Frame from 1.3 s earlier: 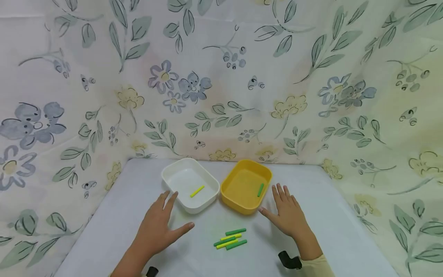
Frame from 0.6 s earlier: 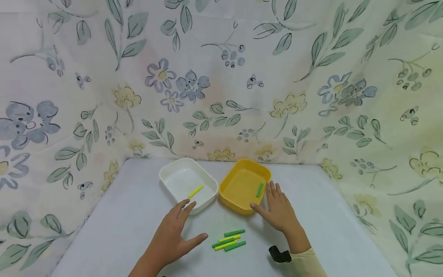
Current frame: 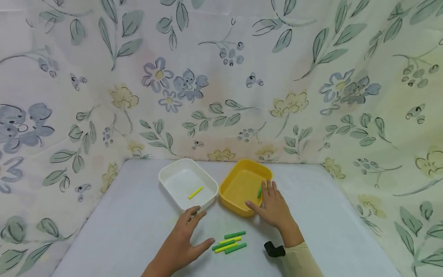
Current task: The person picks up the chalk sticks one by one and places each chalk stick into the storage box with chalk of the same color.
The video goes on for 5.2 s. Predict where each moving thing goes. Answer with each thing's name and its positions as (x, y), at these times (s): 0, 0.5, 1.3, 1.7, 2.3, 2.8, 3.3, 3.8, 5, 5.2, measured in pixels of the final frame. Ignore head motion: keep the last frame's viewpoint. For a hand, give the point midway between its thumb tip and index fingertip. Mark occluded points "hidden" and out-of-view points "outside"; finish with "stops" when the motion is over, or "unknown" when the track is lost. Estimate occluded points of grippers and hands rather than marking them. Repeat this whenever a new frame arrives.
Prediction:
left hand: (211, 228) (219, 234) (233, 235) (235, 235) (233, 238) (234, 239) (233, 240) stops

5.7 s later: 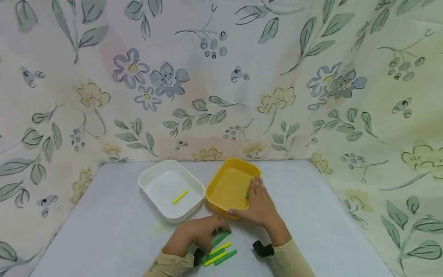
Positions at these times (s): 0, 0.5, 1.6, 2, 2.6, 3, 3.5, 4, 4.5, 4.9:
green chalk stick: (220, 239) (218, 234) (212, 192) (215, 195) (216, 196) (218, 195) (238, 180) stops
left hand: (219, 245) (218, 237) (211, 193) (214, 195) (215, 197) (216, 196) (218, 195) (218, 205) (220, 238) (220, 250)

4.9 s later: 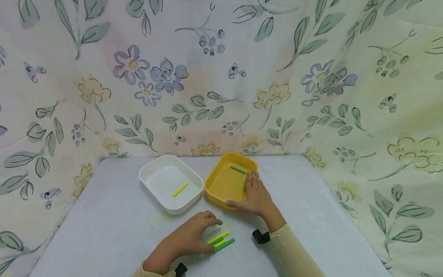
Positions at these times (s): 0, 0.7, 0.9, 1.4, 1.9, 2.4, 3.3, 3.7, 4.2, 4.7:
left hand: (218, 239) (221, 247) (223, 247) (222, 250) (222, 249) (223, 248) (228, 250) (227, 252) (226, 251) (223, 244)

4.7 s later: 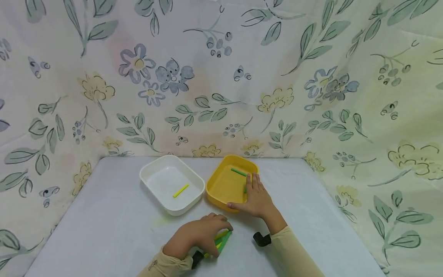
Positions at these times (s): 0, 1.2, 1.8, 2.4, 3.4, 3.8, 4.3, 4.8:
green chalk stick: (224, 242) (213, 216) (214, 196) (210, 192) (215, 189) (216, 194) (239, 186) (239, 186)
left hand: (226, 246) (217, 217) (214, 197) (210, 193) (216, 190) (216, 190) (216, 192) (210, 201)

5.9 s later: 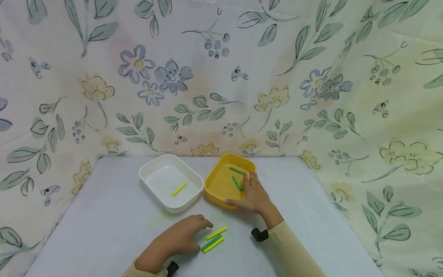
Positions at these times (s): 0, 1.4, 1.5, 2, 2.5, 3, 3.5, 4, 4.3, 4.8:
green chalk stick: (211, 242) (211, 242) (211, 242) (211, 242) (215, 241) (215, 240) (218, 228) (218, 222) (216, 216) (213, 209)
left hand: (206, 240) (216, 244) (216, 244) (219, 244) (216, 246) (216, 245) (220, 231) (219, 222) (217, 216) (214, 210)

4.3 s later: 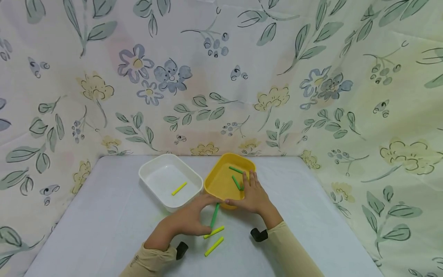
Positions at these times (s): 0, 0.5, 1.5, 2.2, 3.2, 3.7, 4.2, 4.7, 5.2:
green chalk stick: (215, 216) (212, 209) (210, 190) (211, 185) (236, 196) stops
left hand: (216, 216) (213, 210) (212, 191) (212, 185) (212, 187) (200, 188) (177, 180) (166, 184) (167, 187)

